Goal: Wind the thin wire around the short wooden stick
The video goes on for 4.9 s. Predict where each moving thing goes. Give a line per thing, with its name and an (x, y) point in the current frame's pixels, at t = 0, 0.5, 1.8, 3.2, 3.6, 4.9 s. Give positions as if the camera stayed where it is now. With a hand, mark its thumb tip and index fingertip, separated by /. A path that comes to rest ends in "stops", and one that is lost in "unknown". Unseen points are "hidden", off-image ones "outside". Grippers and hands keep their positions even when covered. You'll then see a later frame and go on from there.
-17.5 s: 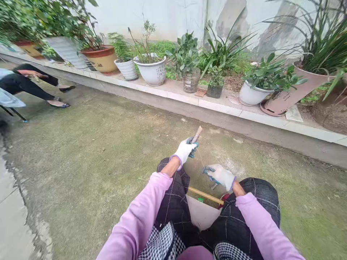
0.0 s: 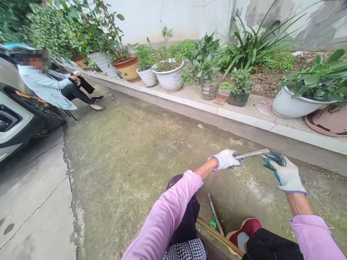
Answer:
short wooden stick wound with wire: (248, 155) (254, 144) (223, 156) (251, 150) (233, 132) hidden
thin wire: hidden hidden hidden hidden (240, 146) (244, 152)
left hand: (242, 167)/(238, 161) (253, 148)/(246, 155) (217, 159)/(216, 157) (239, 156)/(238, 155) (230, 136)/(228, 140) unknown
right hand: (265, 157)/(271, 153) (243, 156)/(242, 160) (252, 161)/(253, 162) (253, 154)/(255, 157) (241, 161)/(241, 163) (251, 153)/(254, 155)

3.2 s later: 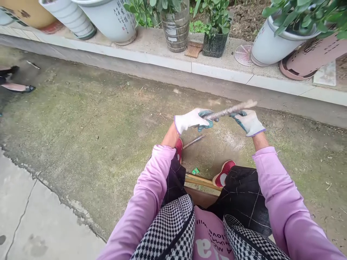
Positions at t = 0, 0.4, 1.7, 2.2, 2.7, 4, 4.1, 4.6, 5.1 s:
short wooden stick wound with wire: (228, 111) (209, 94) hidden (225, 105) (206, 120) (226, 113) (222, 105) (211, 122) (224, 115)
thin wire: hidden (217, 108) (220, 115) hidden hidden hidden hidden hidden hidden
left hand: (216, 120)/(215, 119) (206, 100)/(204, 105) unknown
right hand: (228, 115)/(230, 117) (218, 124)/(218, 125) (228, 114)/(230, 115) (218, 118)/(219, 122) (216, 121)/(216, 125) (218, 118)/(220, 120) (213, 122)/(213, 124) (218, 120)/(218, 123) (209, 122)/(216, 124)

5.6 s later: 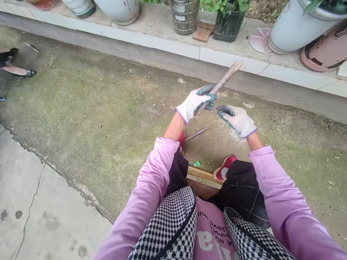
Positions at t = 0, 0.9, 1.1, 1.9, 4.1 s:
short wooden stick wound with wire: (219, 87) (224, 94) (217, 95) (225, 122) hidden
left hand: (217, 102)/(217, 90) (212, 96)/(215, 88) (220, 108)/(222, 101) (214, 105)/(213, 104) (216, 115)/(215, 114)
right hand: (220, 115)/(217, 113) (227, 111)/(229, 106) (223, 112)/(228, 108) (236, 130)/(234, 126) unknown

